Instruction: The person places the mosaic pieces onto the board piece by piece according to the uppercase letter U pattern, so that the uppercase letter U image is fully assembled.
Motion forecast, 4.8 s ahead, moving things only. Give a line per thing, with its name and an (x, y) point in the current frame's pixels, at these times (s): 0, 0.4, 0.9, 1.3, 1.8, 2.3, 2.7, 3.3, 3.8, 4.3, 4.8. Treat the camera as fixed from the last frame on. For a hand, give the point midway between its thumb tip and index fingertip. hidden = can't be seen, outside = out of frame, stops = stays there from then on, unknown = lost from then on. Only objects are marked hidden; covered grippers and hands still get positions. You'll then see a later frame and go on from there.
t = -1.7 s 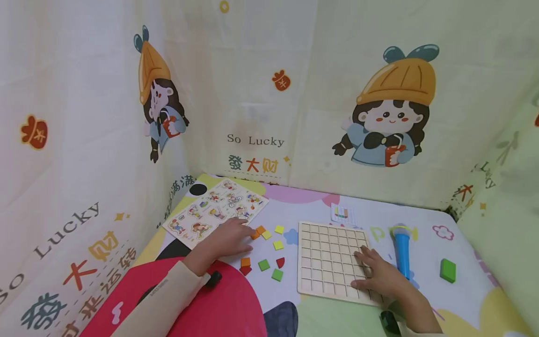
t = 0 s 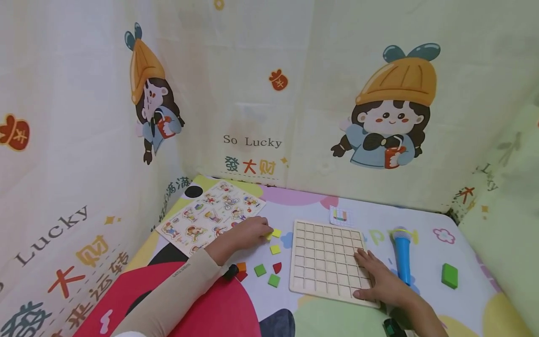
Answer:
yellow square tile: (269, 236) (282, 233) (297, 232) (306, 233) stops
left hand: (269, 240) (282, 237) (298, 237) (306, 238) (309, 239) (309, 239) (309, 240) (310, 240) (310, 240) (296, 241) (281, 251)

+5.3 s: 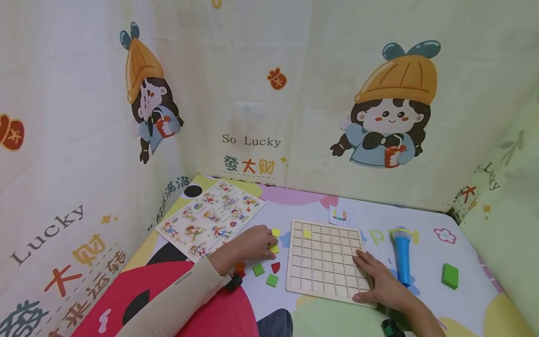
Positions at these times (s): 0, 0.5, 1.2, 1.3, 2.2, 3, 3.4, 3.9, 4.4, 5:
yellow square tile: (275, 249) (275, 248) (283, 241) (285, 241) (300, 240) (308, 242) stops
left hand: (276, 256) (276, 255) (285, 247) (286, 246) (301, 244) (310, 247) (311, 247) (310, 247) (296, 240) (276, 235)

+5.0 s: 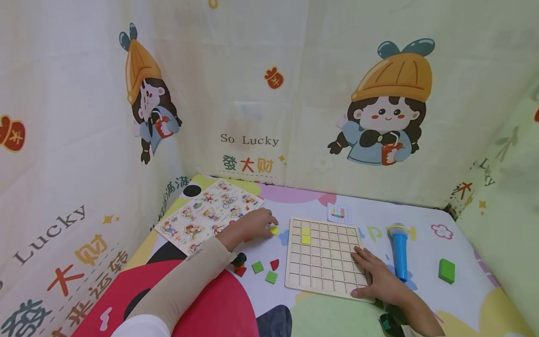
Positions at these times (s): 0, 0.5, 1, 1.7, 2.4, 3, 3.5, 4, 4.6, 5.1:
yellow square tile: (275, 230) (275, 230) (275, 231) (287, 240) (302, 245) (307, 247) stops
left hand: (275, 233) (276, 234) (277, 237) (289, 245) (304, 251) (309, 252) (309, 253) (309, 254) (290, 250) (272, 254)

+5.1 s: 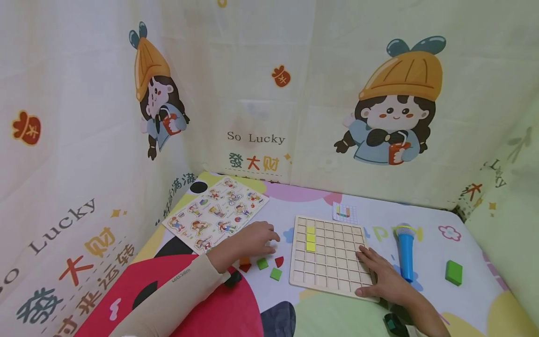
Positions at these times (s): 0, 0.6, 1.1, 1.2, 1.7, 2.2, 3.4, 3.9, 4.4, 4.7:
red quarter-circle tile: (280, 261) (280, 261) (280, 259) (280, 258) (279, 256) (278, 254) (296, 252) (308, 252) stops
left hand: (277, 251) (273, 262) (281, 268) (281, 266) (281, 260) (281, 264) (300, 260) (312, 261) stops

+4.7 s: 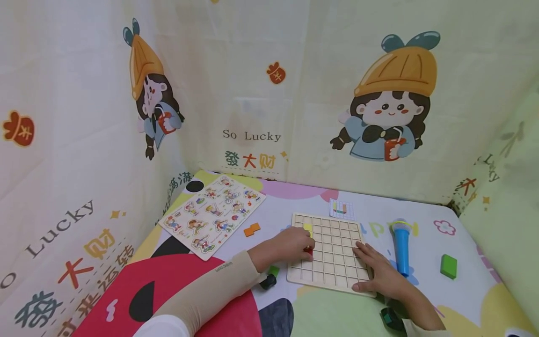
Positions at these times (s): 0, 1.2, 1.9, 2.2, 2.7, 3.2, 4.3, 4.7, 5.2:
green square tile: (260, 262) (260, 262) (260, 262) (260, 262) (258, 261) (259, 260) (291, 253) (304, 253) (315, 255)
left hand: (312, 260) (301, 259) (274, 262) (266, 267) (260, 268) (260, 267) (294, 259) (306, 259) (318, 260)

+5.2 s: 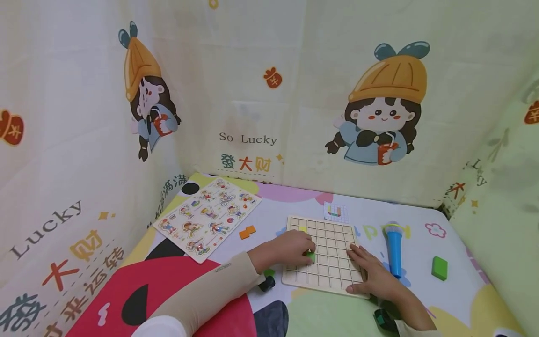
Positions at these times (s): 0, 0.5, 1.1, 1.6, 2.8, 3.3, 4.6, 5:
green square tile: (269, 272) (269, 272) (269, 272) (269, 272) (270, 273) (269, 273) (307, 255) (315, 254)
left hand: (314, 261) (316, 262) (310, 260) (292, 263) (272, 280) (273, 281) (310, 263) (319, 261)

